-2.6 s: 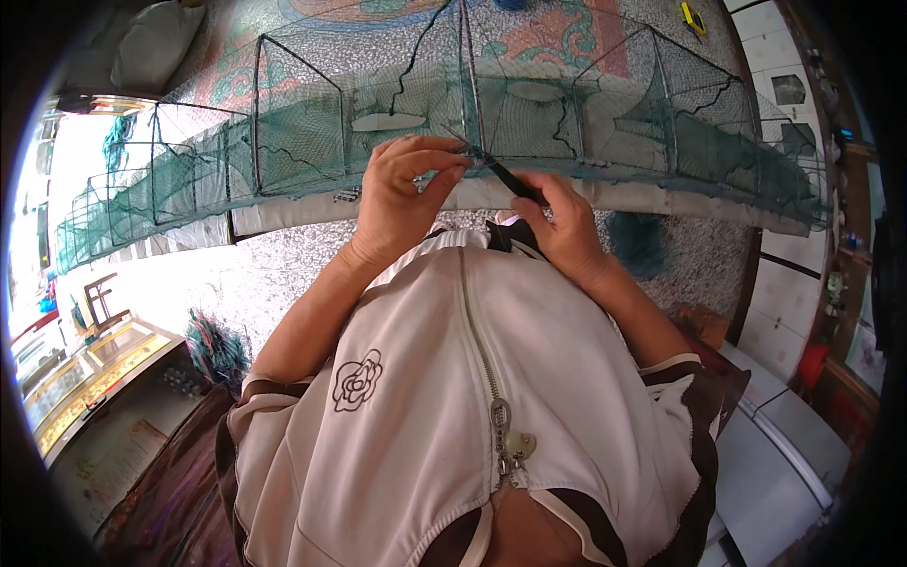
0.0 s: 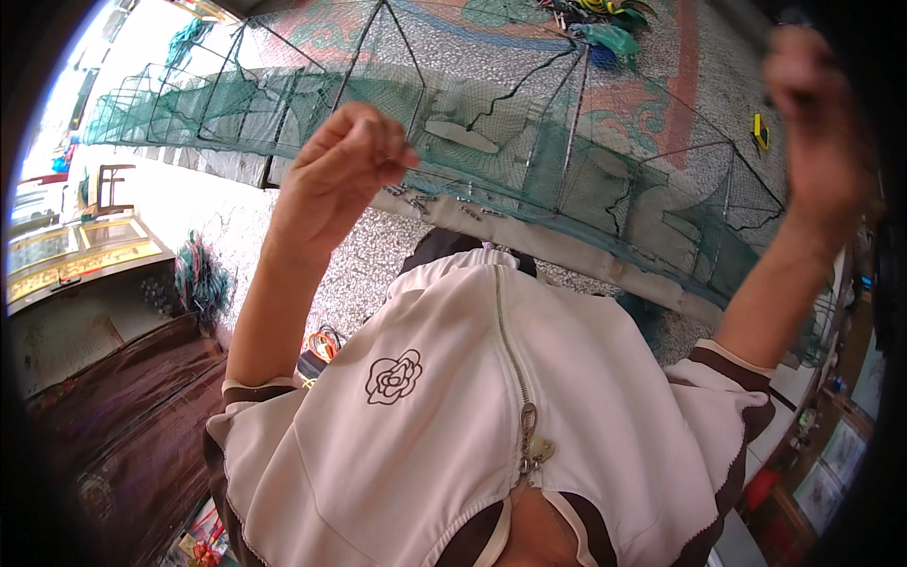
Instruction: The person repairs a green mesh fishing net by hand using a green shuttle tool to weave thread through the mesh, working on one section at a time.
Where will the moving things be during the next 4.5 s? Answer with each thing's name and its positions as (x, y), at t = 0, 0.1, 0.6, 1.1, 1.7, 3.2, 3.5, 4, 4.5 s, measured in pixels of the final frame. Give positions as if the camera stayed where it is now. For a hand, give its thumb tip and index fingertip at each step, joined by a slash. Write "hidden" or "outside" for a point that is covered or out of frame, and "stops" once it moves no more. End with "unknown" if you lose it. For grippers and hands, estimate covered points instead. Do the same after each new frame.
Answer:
dark green netting shuttle: hidden hidden (419, 101) (391, 129) (358, 143) hidden hidden hidden (377, 197)
left hand: (362, 133)/(373, 139) (318, 135)/(331, 137) (290, 160)/(302, 171) (307, 163)/(309, 173) (308, 169)/(314, 182) (340, 176)/(351, 149) (310, 170)/(314, 166) (299, 92)/(307, 106) (329, 125)/(333, 131)
right hand: (755, 64)/(738, 45) (616, 77)/(597, 61) (384, 121)/(387, 123) (370, 139)/(366, 129) (328, 184)/(320, 173) (219, 464)/(221, 434) (350, 290)/(357, 283) (395, 225)/(388, 197) (370, 193)/(371, 184)

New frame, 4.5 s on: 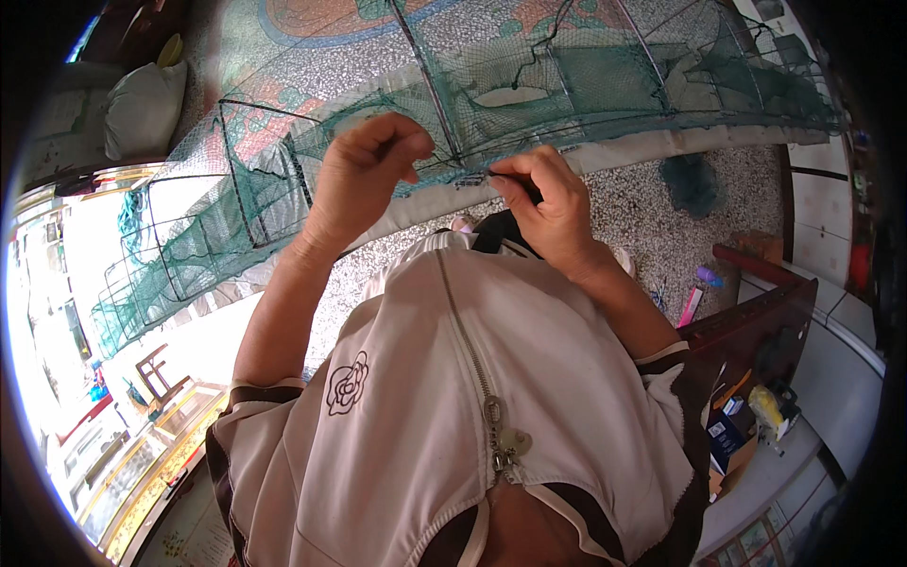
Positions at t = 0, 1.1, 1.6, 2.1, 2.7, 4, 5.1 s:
dark green netting shuttle: (513, 181) hidden hidden (821, 73) (520, 126) (519, 123) hidden
left hand: (421, 138)/(425, 143) (409, 146)/(410, 140) (435, 147)/(427, 132) (391, 136)/(409, 142) (403, 169)/(420, 173) (414, 169)/(421, 181) (393, 175)/(401, 186)
right hand: (499, 183)/(501, 172) (348, 182)/(356, 163) unknown

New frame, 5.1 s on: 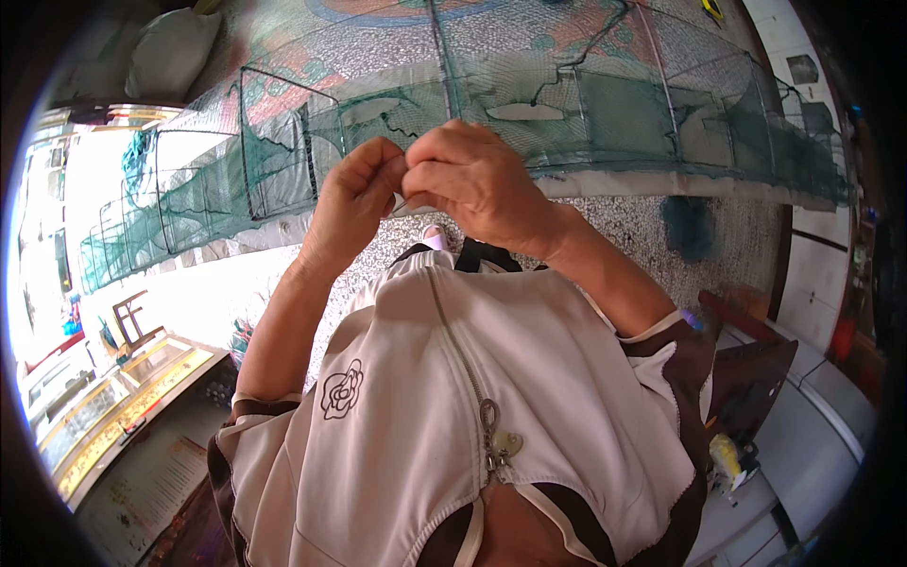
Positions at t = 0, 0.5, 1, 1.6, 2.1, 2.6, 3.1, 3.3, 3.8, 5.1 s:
dark green netting shuttle: hidden (679, 154) (843, 137) (503, 69) (515, 72) (515, 98) (515, 127) (504, 127) hidden (524, 109)
left hand: (397, 164)/(403, 176) (461, 188)/(468, 120) (441, 149)/(445, 133) (432, 136)/(420, 124) (453, 120)/(426, 109) (436, 125)/(426, 123) (437, 135)/(435, 126) (430, 130)/(432, 125) (405, 129)/(411, 104) (404, 107)/(418, 117)
right hand: (404, 204)/(406, 194) (771, 75)/(744, 82) unknown

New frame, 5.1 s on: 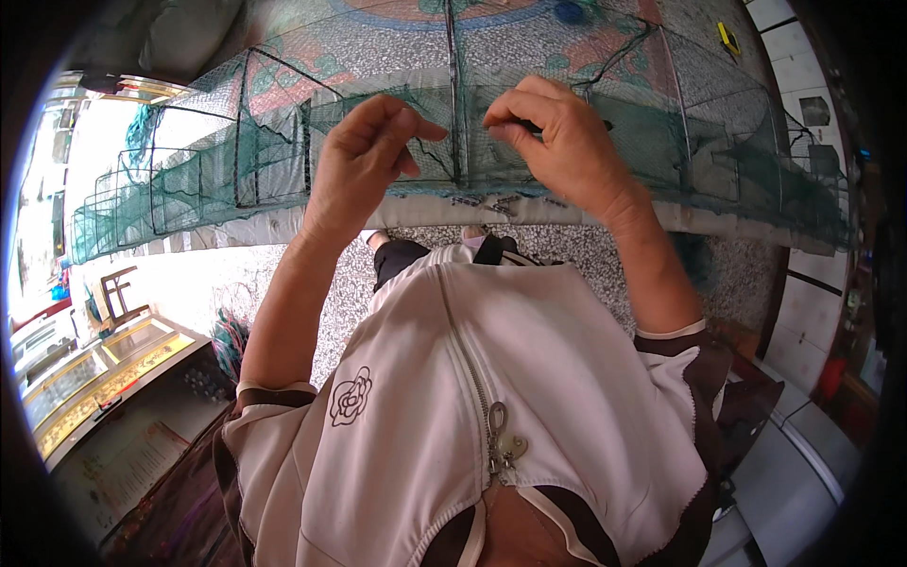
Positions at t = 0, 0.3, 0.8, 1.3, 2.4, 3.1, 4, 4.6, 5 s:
dark green netting shuttle: (534, 128) (474, 131) (361, 178) hidden (461, 117) hidden (577, 65) (520, 104) (463, 114)
left hand: (405, 112)/(420, 125) (385, 105)/(398, 124) (405, 138)/(413, 113) (432, 117)/(444, 116) (384, 92)/(396, 109) (415, 111)/(424, 102) (378, 63)/(401, 75) (413, 99)/(419, 117) (387, 89)/(396, 109)
right hand: (495, 130)/(495, 122) (446, 143)/(455, 123) (314, 194)/(325, 187) unknown

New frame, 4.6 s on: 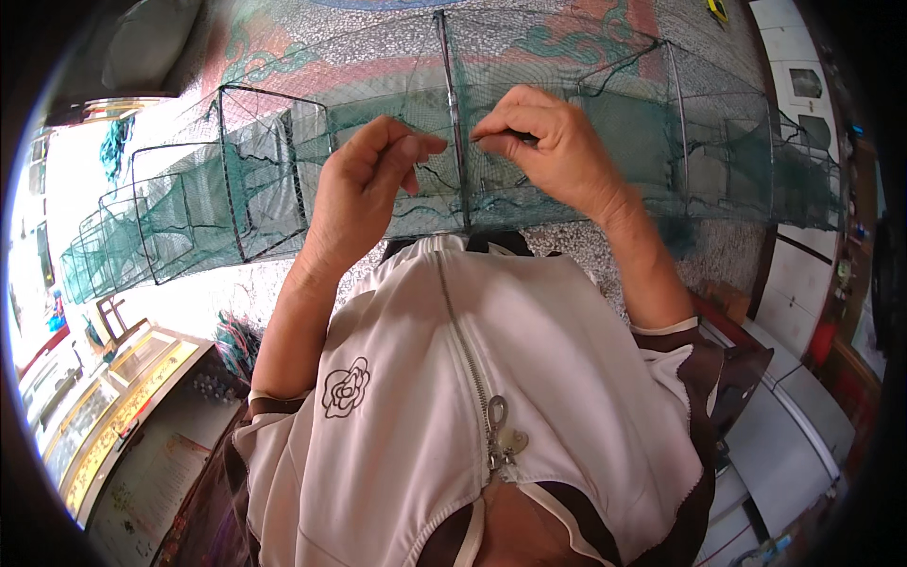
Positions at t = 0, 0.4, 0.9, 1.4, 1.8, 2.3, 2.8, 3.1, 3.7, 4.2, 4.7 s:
dark green netting shuttle: (522, 136) (464, 152) (580, 128) (782, 128) (563, 112) (504, 122) (442, 140) hidden hidden hidden (473, 111)
left hand: (412, 141)/(419, 156) (383, 132)/(395, 152) (427, 163)/(423, 157) (456, 160)/(461, 135) (376, 108)/(399, 117) (390, 119)/(401, 136) (394, 124)/(397, 133) (425, 146)/(427, 115) (427, 127)/(427, 142) (377, 88)/(391, 100) (371, 93)/(383, 108)
right hand: (485, 146)/(486, 133) (436, 169)/(443, 152) (482, 165)/(473, 141) unknown

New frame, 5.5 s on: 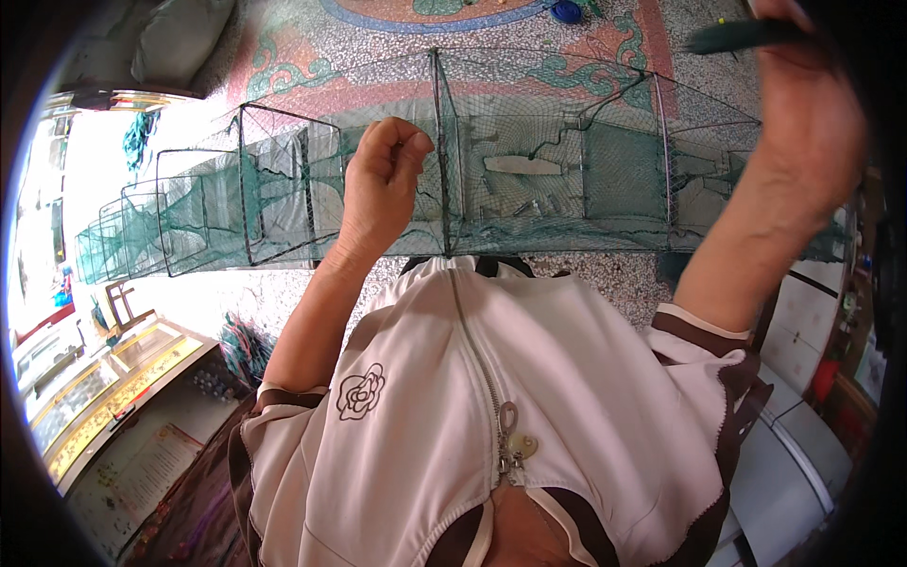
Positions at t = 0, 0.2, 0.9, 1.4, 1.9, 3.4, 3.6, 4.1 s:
dark green netting shuttle: (762, 33) (702, 43) (556, 98) (505, 125) (457, 121) (760, 66) (533, 83) (503, 110)
left hand: (421, 142)/(418, 146) (432, 141)/(424, 139) (356, 89)/(374, 98) (394, 110)/(401, 125) (379, 103)/(389, 120) (404, 96)/(413, 100) (359, 71)/(376, 80) (396, 96)/(401, 108)

